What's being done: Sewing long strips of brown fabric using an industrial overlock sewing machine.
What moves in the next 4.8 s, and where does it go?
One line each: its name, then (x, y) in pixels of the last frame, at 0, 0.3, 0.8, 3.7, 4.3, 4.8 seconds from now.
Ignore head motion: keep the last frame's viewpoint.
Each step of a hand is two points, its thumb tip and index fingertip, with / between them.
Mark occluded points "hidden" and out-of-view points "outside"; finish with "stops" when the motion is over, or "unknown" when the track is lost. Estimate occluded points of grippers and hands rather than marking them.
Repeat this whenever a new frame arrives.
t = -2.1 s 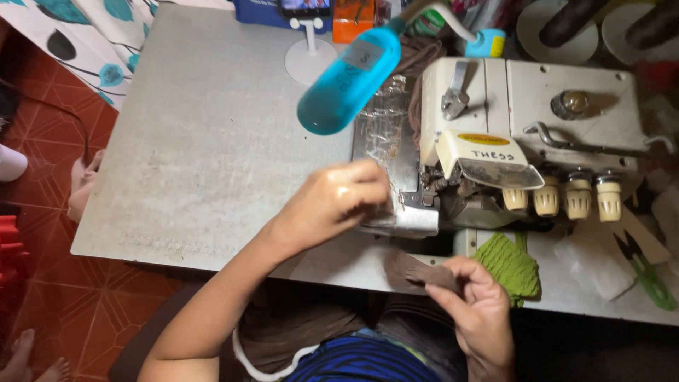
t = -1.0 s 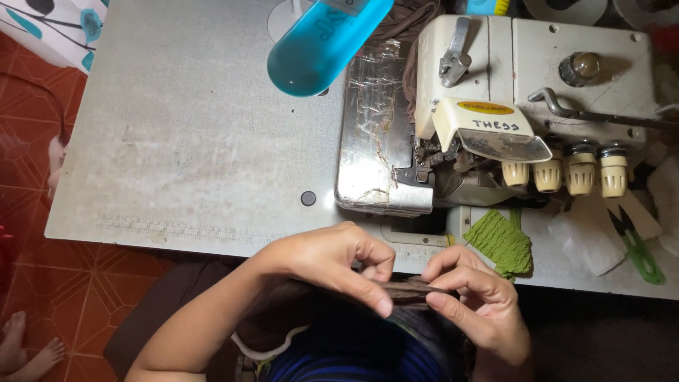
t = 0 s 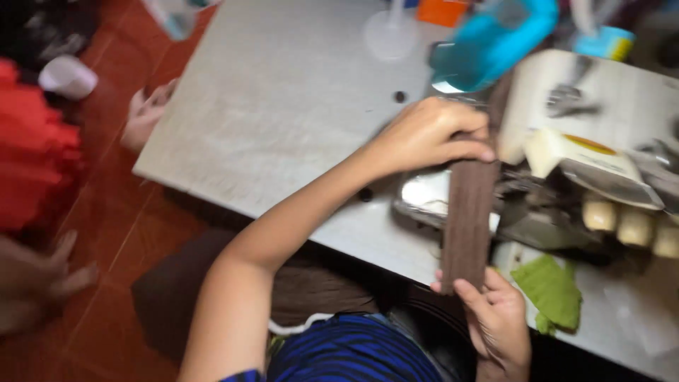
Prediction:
long brown fabric strip: (468, 221) (464, 220) (483, 259) (463, 274) stops
left hand: (493, 159)/(467, 147) (478, 130)/(468, 126) (425, 219)/(439, 182) (435, 241)/(477, 215) (436, 242)/(477, 220) (426, 241)/(483, 226)
right hand: (459, 285)/(454, 269) (468, 291)/(474, 260) (510, 358)/(511, 330) (416, 368)/(398, 358) (412, 365)/(402, 352) (408, 360)/(398, 353)

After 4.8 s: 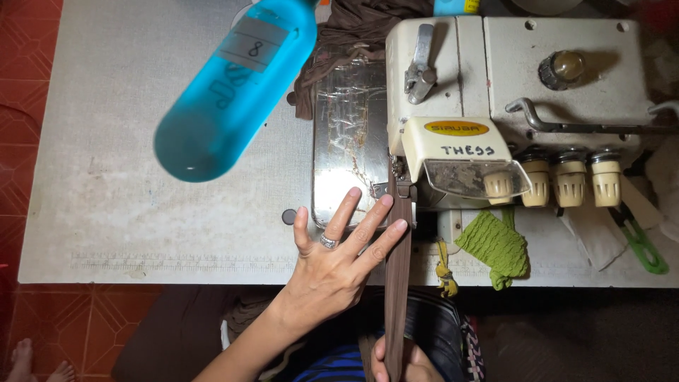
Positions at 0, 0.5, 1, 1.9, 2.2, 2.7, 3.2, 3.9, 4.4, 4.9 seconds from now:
long brown fabric strip: (397, 271) (396, 273) (397, 261) (401, 209) (400, 190) (365, 63) (276, 41) (184, 197) stops
left hand: (356, 250)/(403, 221) (357, 252)/(400, 223) (358, 250)/(404, 223) (371, 235)/(394, 215) (370, 242)/(403, 207) (371, 263)/(405, 235) (238, 5)/outside (275, 297)/(269, 302) (267, 303)/(264, 305) (290, 303)/(277, 297)
right hand: (386, 360)/(376, 354) (390, 354)/(378, 338) (395, 333)/(383, 307) (401, 237)/(387, 243) (424, 261)/(405, 260) (408, 282)/(392, 281) (391, 312)/(378, 309) (340, 339)/(330, 332) (329, 314)/(319, 308) (320, 316)/(315, 306)

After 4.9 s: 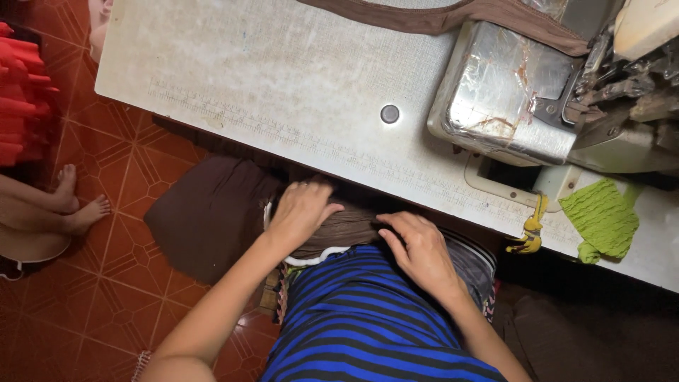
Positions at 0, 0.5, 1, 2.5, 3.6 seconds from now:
long brown fabric strip: hidden hidden hidden (532, 259) (554, 216)
left hand: (340, 209)/(327, 200) (340, 201)/(332, 201) (338, 199)/(331, 205) (585, 254)/(640, 251) (471, 122)/(483, 124)
right hand: (381, 229)/(376, 218) (383, 236)/(376, 227) (393, 240)/(388, 230) (480, 261)/(487, 241) (627, 311)/(629, 290)

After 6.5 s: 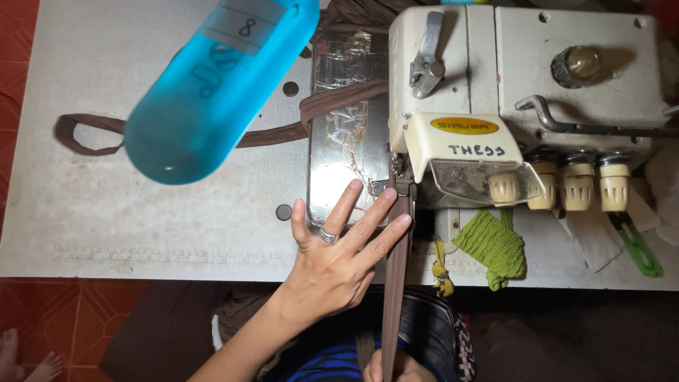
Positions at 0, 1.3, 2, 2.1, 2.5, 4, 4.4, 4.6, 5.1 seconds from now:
long brown fabric strip: (394, 292) (399, 248) (411, 305) (407, 303) (401, 295) (397, 278) (397, 271) (399, 259) (402, 214)
left hand: (370, 252)/(406, 217) (374, 253)/(394, 212) (359, 247)/(395, 215) (364, 248)/(397, 218) (366, 249)/(401, 221) (369, 252)/(402, 225) (373, 255)/(404, 228) (371, 252)/(406, 227) (385, 250)/(402, 219)
right hand: outside/(377, 380) (397, 271)/(400, 258) outside outside outside (386, 343)/(377, 333) (390, 316)/(375, 300) (392, 304)/(379, 285) (399, 244)/(396, 255)

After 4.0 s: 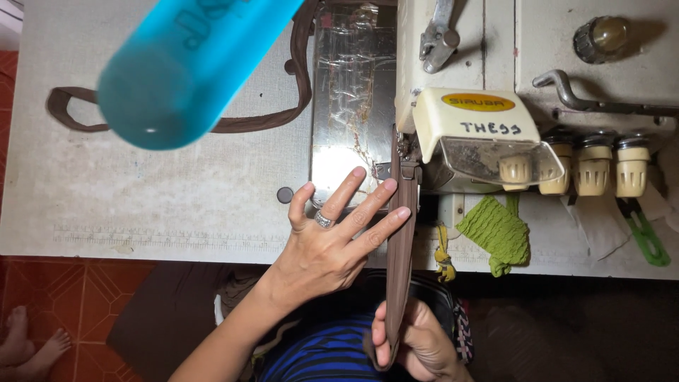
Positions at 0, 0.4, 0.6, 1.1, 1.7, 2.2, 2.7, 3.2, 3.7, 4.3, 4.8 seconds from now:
long brown fabric strip: (399, 260) (399, 253) (401, 241) (406, 193) (389, 23) stops
long brown fabric strip: hidden hidden hidden hidden hidden hidden hidden hidden (382, 328) (348, 314) (289, 258)
left hand: (370, 234)/(405, 207) (374, 237)/(407, 210) (373, 235)/(409, 209) (387, 233)/(405, 201) (405, 226)/(428, 163) (303, 286)/(286, 290) (278, 290)/(272, 294) (300, 288)/(284, 288) (368, 322)/(358, 303) (346, 337)/(389, 299) (215, 216)/(250, 200)
right hand: (386, 326)/(377, 316) (390, 300)/(376, 284) (392, 288)/(380, 269) (401, 228)/(397, 239) (406, 261)/(397, 274) (388, 287)/(378, 286) (374, 300)/(367, 298) (347, 310)/(341, 306) (338, 335)/(328, 326) (373, 329)/(356, 327) (411, 306)/(409, 317)

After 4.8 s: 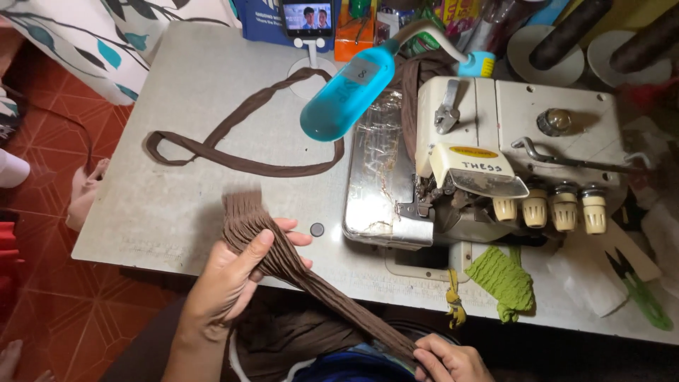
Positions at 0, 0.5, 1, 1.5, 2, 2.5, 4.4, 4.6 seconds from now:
long brown fabric strip: (313, 284) (405, 294) (419, 273) (436, 278) (442, 295) (426, 290) (405, 303) (407, 297)
left hand: (269, 233)/(294, 226) (412, 265)/(427, 251) (381, 193)/(393, 179) (373, 241)/(372, 216) (365, 220)/(370, 219) (363, 205)/(363, 210) (380, 259)/(413, 229) (384, 260)/(414, 232)
right hand: (417, 349)/(415, 362) (402, 337)/(403, 324) (451, 337)/(462, 289) (505, 353)/(502, 333) (510, 356)/(502, 344) (474, 368)/(466, 331) outside outside

